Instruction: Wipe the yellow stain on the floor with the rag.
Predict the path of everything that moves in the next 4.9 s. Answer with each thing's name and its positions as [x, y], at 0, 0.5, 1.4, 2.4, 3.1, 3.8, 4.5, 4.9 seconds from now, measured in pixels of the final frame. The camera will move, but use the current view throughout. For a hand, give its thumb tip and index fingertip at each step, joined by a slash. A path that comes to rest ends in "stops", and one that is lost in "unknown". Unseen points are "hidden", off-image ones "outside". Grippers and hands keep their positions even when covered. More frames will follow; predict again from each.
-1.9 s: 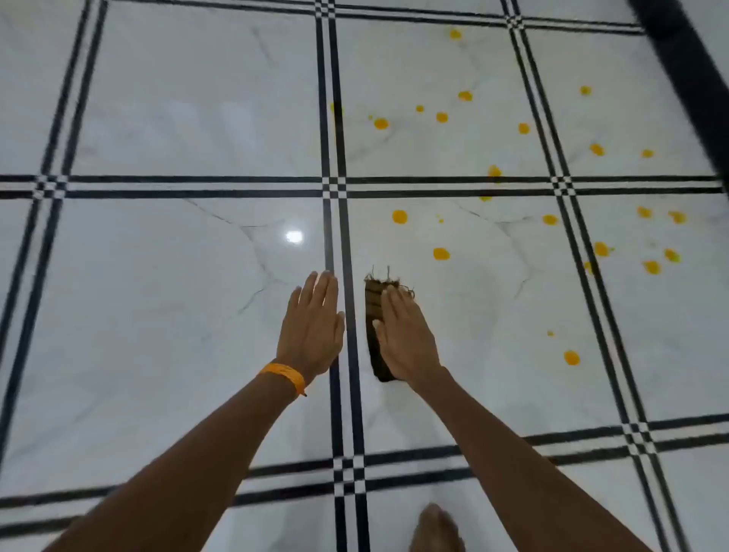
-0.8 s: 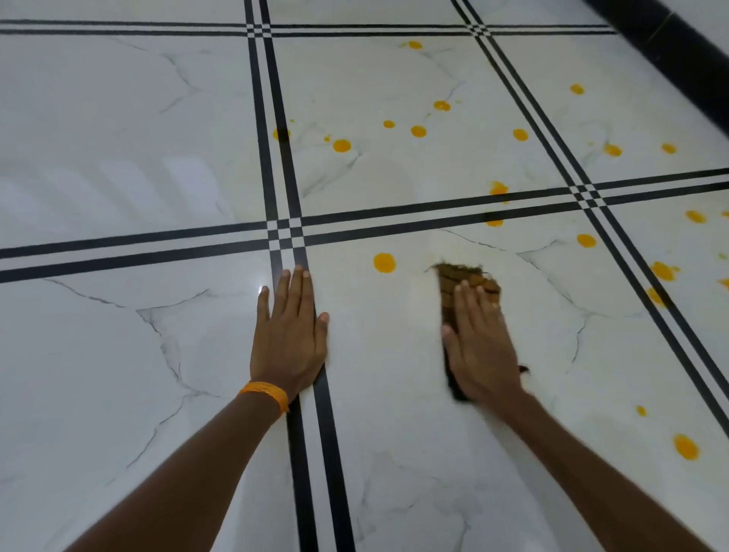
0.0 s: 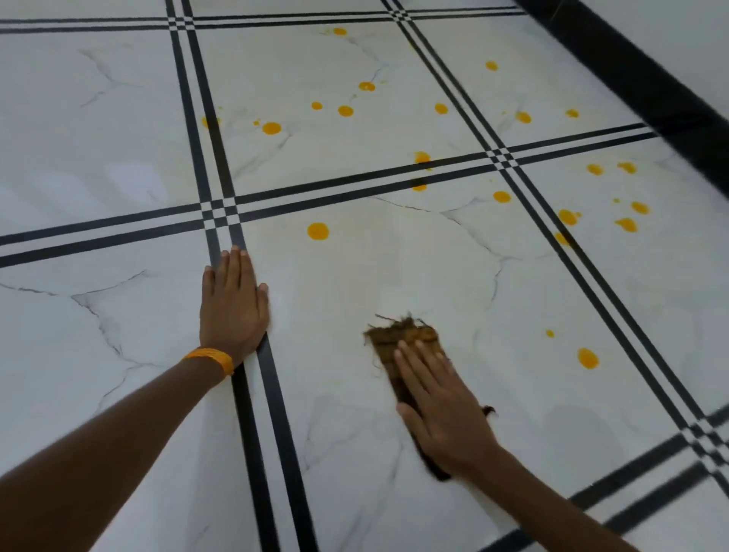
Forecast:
brown and black striped rag: [424, 393] [534, 392] [595, 324] [578, 259] [581, 284] [562, 298] [611, 292] [600, 299]
left hand: [261, 285]/[241, 256] [386, 302]/[369, 268] [387, 301]/[372, 265] [440, 270]/[419, 236] [454, 262]/[430, 230] [472, 241]/[456, 212] [482, 244]/[458, 215] [486, 242]/[461, 213]
right hand: [396, 393]/[398, 347] [512, 383]/[524, 345] [571, 306]/[588, 290] [562, 247]/[581, 240] [564, 272]/[572, 252] [551, 296]/[553, 264] [598, 280]/[598, 262] [597, 268]/[597, 255]

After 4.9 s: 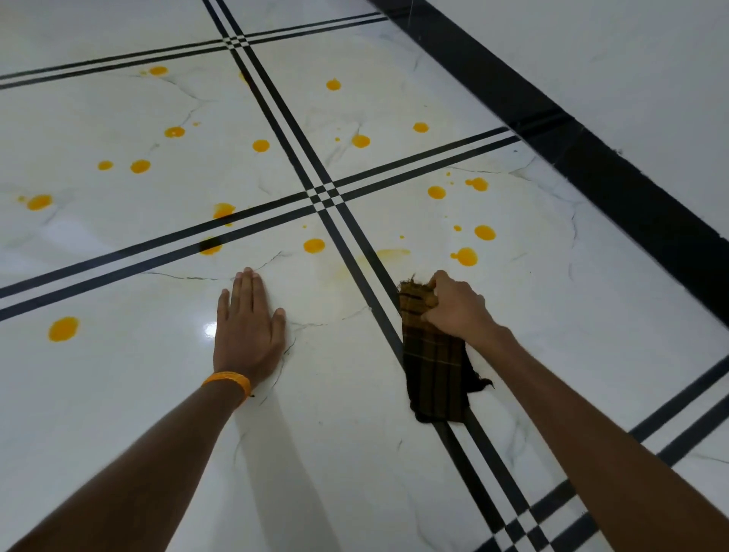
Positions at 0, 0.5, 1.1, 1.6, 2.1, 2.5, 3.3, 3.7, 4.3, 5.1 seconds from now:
brown and black striped rag: [434, 353] [395, 281] [432, 345] [429, 299] [425, 286] [401, 313] [505, 300] [464, 285] [434, 250] [436, 322]
left hand: [278, 309]/[254, 275] [278, 310]/[254, 276] [277, 308]/[255, 277] [281, 307]/[257, 275] [279, 308]/[255, 275] [279, 308]/[255, 276] [303, 291]/[264, 261] stops
right hand: [428, 316]/[431, 298] [411, 331]/[396, 309] [413, 314]/[431, 287] [405, 281]/[411, 250] [402, 269]/[412, 242] [373, 300]/[374, 265] [485, 271]/[498, 247] [443, 269]/[443, 239] [413, 229]/[427, 208] [424, 287]/[417, 263]

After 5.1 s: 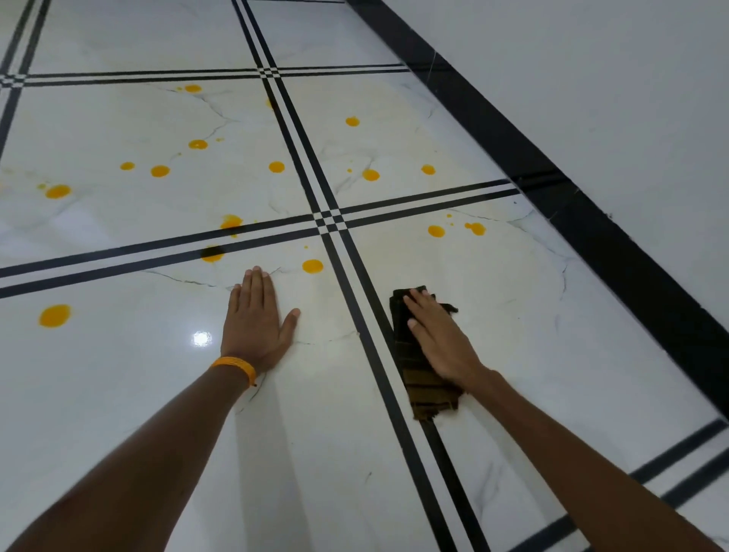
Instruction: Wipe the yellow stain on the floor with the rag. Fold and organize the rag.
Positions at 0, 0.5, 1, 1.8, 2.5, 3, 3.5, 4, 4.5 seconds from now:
brown and black striped rag: [421, 355] [424, 354] [425, 293] [439, 268] [417, 299] [423, 275] [421, 298] [437, 249] [456, 237]
left hand: [294, 308]/[263, 276] [330, 288]/[310, 274] [417, 260]/[417, 272] [419, 222]/[402, 195] [458, 219]/[458, 225] [440, 236]/[436, 225] [412, 255]/[414, 251] [382, 233]/[404, 192] [366, 215]/[401, 206]
right hand: [413, 319]/[409, 294] [422, 319]/[434, 317] [413, 284]/[420, 261] [433, 186]/[432, 195] [446, 212]/[420, 236] [472, 247]/[443, 234] [457, 253]/[443, 264] [476, 242]/[472, 203] [501, 215]/[500, 198]

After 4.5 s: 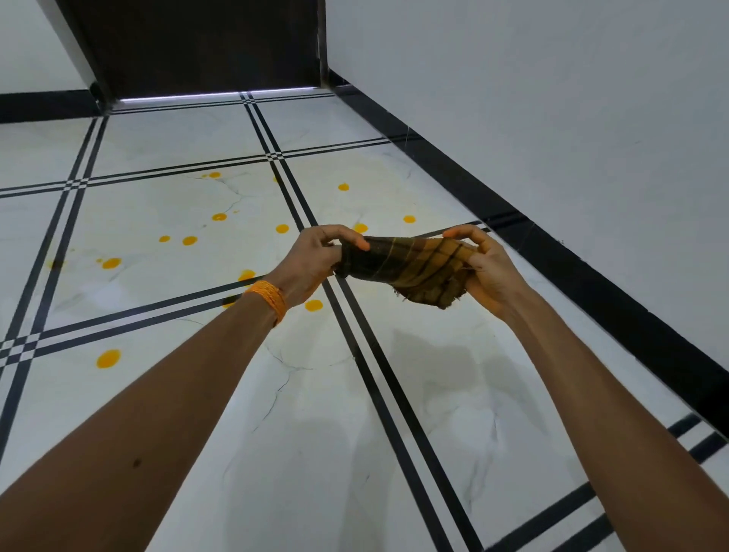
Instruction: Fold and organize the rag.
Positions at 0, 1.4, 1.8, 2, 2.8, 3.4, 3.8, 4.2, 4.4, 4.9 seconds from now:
brown and black striped rag: [412, 267] [368, 301] [374, 301] [378, 298] [382, 279] [390, 298] [374, 294] [346, 263] [323, 234] hidden
left hand: [345, 257]/[366, 248] [308, 237]/[341, 253] [320, 253]/[347, 276] [348, 256]/[352, 278] [340, 276]/[340, 278] [402, 309]/[403, 297] [388, 281]/[389, 267] [348, 250]/[347, 241] [313, 220]/[320, 206] unknown
right hand: [446, 249]/[441, 236] [411, 273]/[397, 283] [415, 276]/[410, 269] [410, 283]/[409, 260] [416, 265]/[416, 268] [387, 237]/[382, 214] [389, 259]/[365, 276] [354, 246]/[342, 225] [337, 211]/[322, 184] unknown

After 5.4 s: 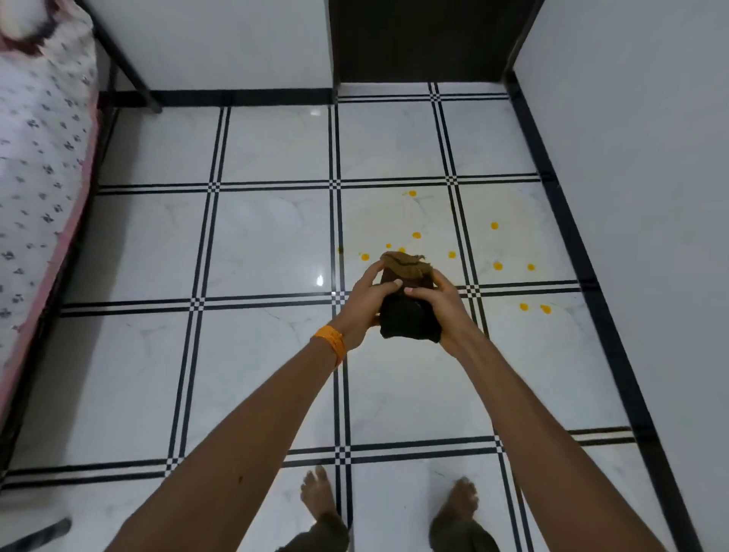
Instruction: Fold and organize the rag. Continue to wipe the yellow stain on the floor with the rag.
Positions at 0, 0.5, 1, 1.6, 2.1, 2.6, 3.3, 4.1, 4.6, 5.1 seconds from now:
brown and black striped rag: [409, 297] [343, 265] [338, 287] [349, 291] [361, 298] [362, 280] [340, 245] [334, 277] [367, 310] [387, 310]
left hand: [398, 280]/[396, 259] [337, 271]/[338, 244] [331, 291]/[336, 278] [329, 274]/[331, 265] [329, 256]/[328, 242] [324, 250]/[325, 238] [319, 245]/[319, 232] [318, 246]/[318, 233] [356, 270]/[358, 255] [356, 270]/[358, 256]
right hand: [402, 289]/[404, 268] [343, 264]/[343, 248] [338, 288]/[342, 278] [346, 283]/[354, 275] [358, 289]/[370, 280] [356, 270]/[368, 262] [337, 242]/[346, 233] [329, 271]/[338, 260] [366, 301]/[378, 292] [382, 300]/[395, 293]

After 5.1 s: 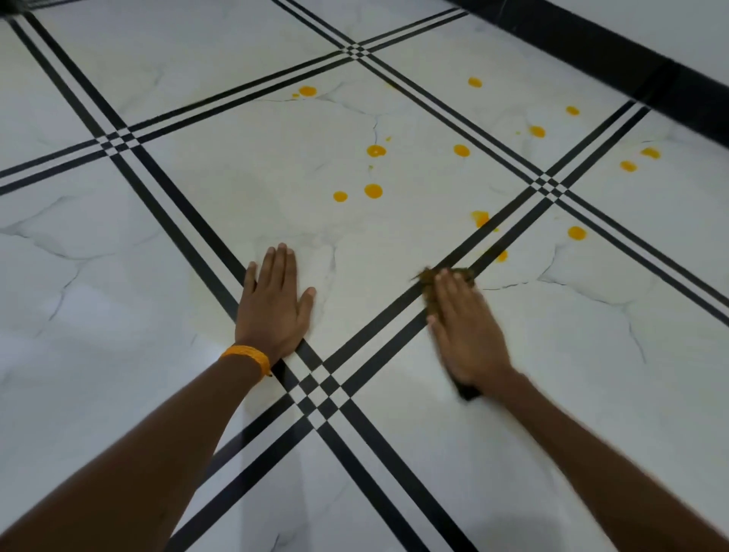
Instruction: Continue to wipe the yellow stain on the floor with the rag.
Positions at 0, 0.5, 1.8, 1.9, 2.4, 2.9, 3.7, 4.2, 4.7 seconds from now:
brown and black striped rag: [456, 330] [504, 269] [436, 197] [427, 211] [388, 202] [393, 177] [375, 207] [466, 198] [485, 163]
left hand: [308, 288]/[285, 254] [312, 244]/[288, 211] [272, 185]/[254, 160] [273, 180]/[256, 157] [270, 182]/[256, 156] [272, 178]/[259, 151] [270, 182]/[257, 156] [273, 181]/[256, 160] [366, 167]/[349, 142]
right hand: [429, 314]/[439, 279] [482, 246]/[503, 232] [415, 179]/[433, 168] [407, 194]/[419, 177] [364, 189]/[368, 169] [370, 169]/[377, 149] [357, 197]/[360, 172] [444, 177]/[461, 161] [463, 148]/[479, 138]

